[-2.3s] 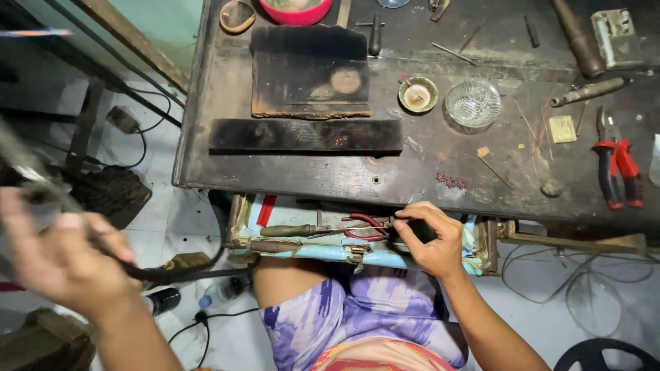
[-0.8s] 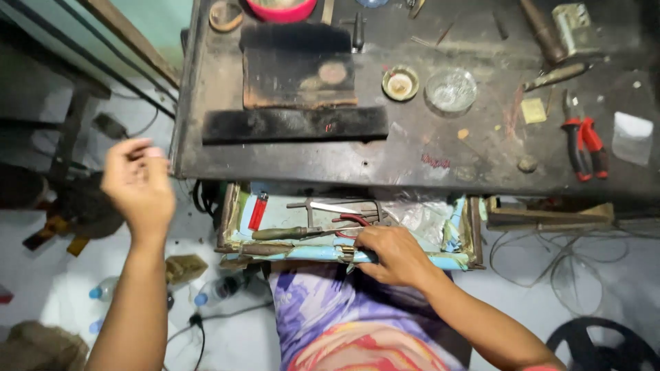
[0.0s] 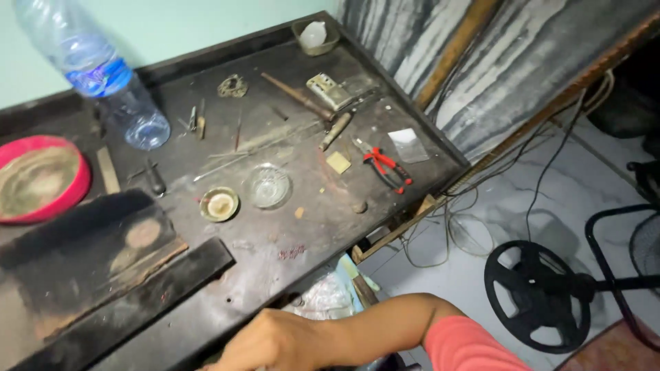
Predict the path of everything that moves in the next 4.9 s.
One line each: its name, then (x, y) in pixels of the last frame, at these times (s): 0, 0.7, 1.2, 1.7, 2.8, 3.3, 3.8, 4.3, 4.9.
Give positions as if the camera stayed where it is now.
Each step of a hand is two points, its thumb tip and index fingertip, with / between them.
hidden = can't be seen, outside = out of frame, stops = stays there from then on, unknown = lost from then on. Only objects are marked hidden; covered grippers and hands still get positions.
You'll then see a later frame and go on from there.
light blue tool drawer: (325, 299) outside stops
metal tweezers: hidden hidden outside (108, 365) (110, 357) (108, 358) (102, 362) (100, 326) outside
right hand: outside/(218, 370) (229, 333)/(232, 318) (231, 322)/(232, 310) (225, 329)/(227, 318) (229, 325)/(230, 314) (229, 325)/(230, 314) (229, 325)/(230, 313) (229, 323)/(231, 310) (230, 295)/(227, 283)

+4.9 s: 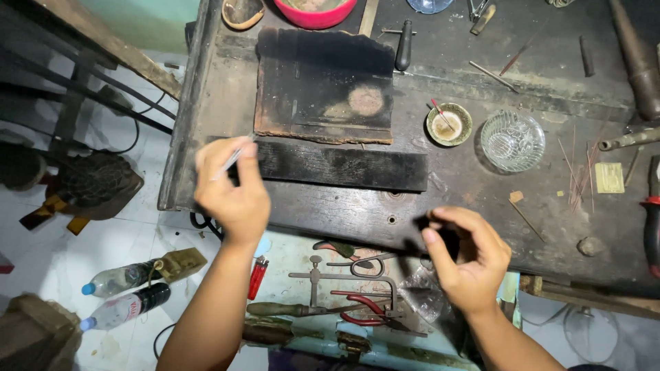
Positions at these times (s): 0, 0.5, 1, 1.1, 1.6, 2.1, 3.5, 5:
metal tweezers: (229, 163) (202, 157) (249, 165) (276, 155) (304, 129) (303, 118) (313, 145) (249, 89)
long black rectangular block: (318, 166) (315, 172) (313, 183) stops
soot-blackened clay tile: (325, 88) (325, 88) (325, 88) (325, 88) (326, 81) (323, 69) (320, 66) (323, 73)
left hand: (245, 145)/(248, 142) (211, 151)/(206, 147) (265, 157)/(267, 156) (284, 151)/(287, 157) (305, 129)/(310, 138) (306, 117)/(306, 128) (315, 143)/(318, 151) (273, 94)/(273, 89)
right hand: (428, 228)/(436, 216) (402, 229)/(435, 186) (411, 230)/(438, 190) (411, 229)/(438, 190) (414, 229)/(439, 189) (413, 230)/(438, 189) (412, 227)/(436, 190) (389, 135)/(402, 96)

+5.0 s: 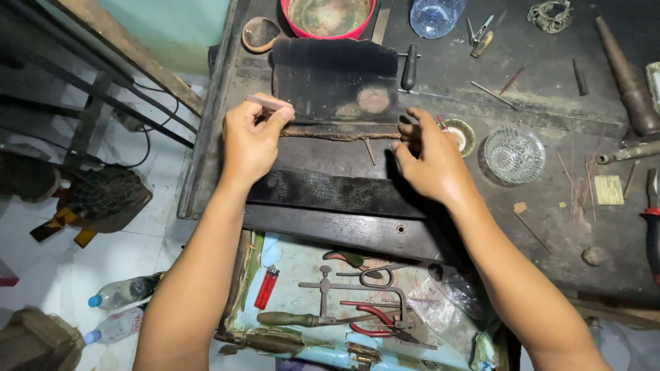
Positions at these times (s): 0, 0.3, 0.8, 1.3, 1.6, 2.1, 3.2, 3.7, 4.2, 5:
metal tweezers: (268, 104) (267, 111) (278, 134) (328, 149) (329, 149) (326, 148) (326, 189) (326, 189) (326, 188) (334, 155)
soot-blackened clay tile: (336, 90) (338, 99) (337, 108) stops
left hand: (289, 109)/(290, 105) (287, 117)/(289, 113) (297, 137)/(299, 136) (331, 145)/(336, 152) (331, 146)/(337, 151) (328, 148)/(332, 149) (339, 191)/(338, 196) (340, 190)/(338, 197) (341, 191)/(340, 197) (338, 152)/(341, 153)
right hand: (397, 147)/(409, 111) (399, 154)/(410, 122) (421, 167)/(431, 130) (374, 290)/(372, 282) (370, 300)/(368, 291) (373, 296)/(369, 285) (379, 289)/(375, 279) stops

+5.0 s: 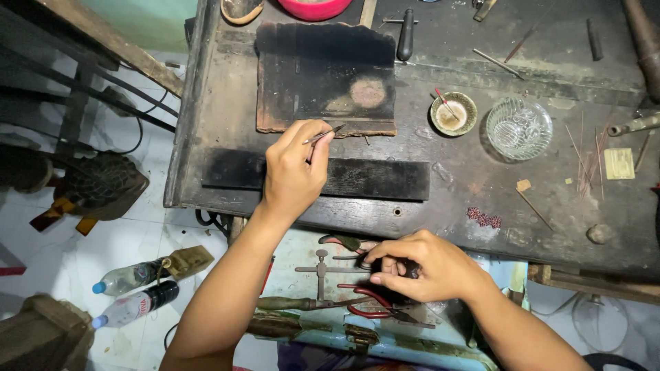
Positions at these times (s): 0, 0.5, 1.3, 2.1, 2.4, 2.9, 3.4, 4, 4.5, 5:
metal tweezers: (323, 135) (310, 158) (318, 173) (310, 153) (323, 140) (321, 138) (322, 176) (323, 176) (315, 170) (322, 174)
left hand: (327, 133)/(330, 133) (332, 153)/(309, 184) (334, 174)/(333, 179) (322, 145)/(326, 148) (329, 135)/(330, 132) (327, 136)/(328, 133) (340, 176)/(340, 179) (339, 177)/(342, 178) (336, 168)/(336, 171) (340, 174)/(340, 177)

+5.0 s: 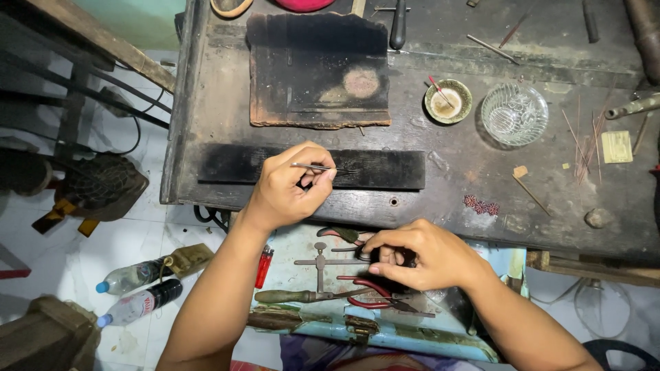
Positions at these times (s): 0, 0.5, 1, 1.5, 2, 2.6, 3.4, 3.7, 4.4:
metal tweezers: (316, 167) (317, 168) (319, 167) (319, 169) (303, 146) (317, 128) (302, 149) (316, 172) (313, 170)
left hand: (333, 167)/(334, 170) (335, 168)/(336, 169) (336, 164)/(337, 166) (336, 165)/(339, 168) (316, 140)/(320, 143) (321, 128)/(324, 124) (319, 144)/(319, 144) (334, 173)/(333, 177) (331, 172)/(329, 177)

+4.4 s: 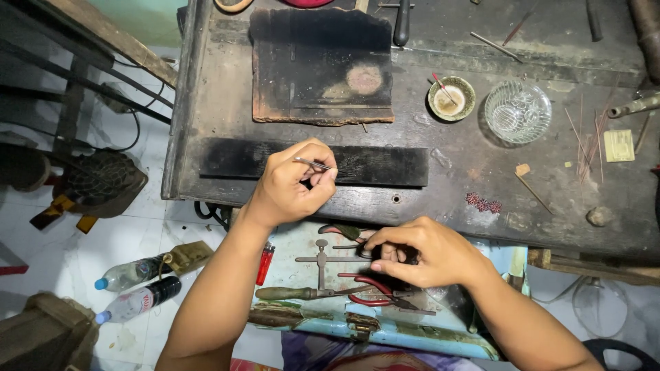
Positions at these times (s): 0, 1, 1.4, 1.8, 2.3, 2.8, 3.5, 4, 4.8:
metal tweezers: (317, 165) (319, 123) (314, 125) (309, 152) (320, 166) (322, 164) (306, 127) (316, 121) (285, 135)
left hand: (335, 167)/(333, 173) (324, 121)/(328, 120) (320, 122)/(323, 121) (332, 146)/(329, 152) (339, 167)/(337, 171) (338, 166)/(338, 171) (316, 123)/(320, 126) (322, 121)/(325, 120) (297, 122)/(298, 124)

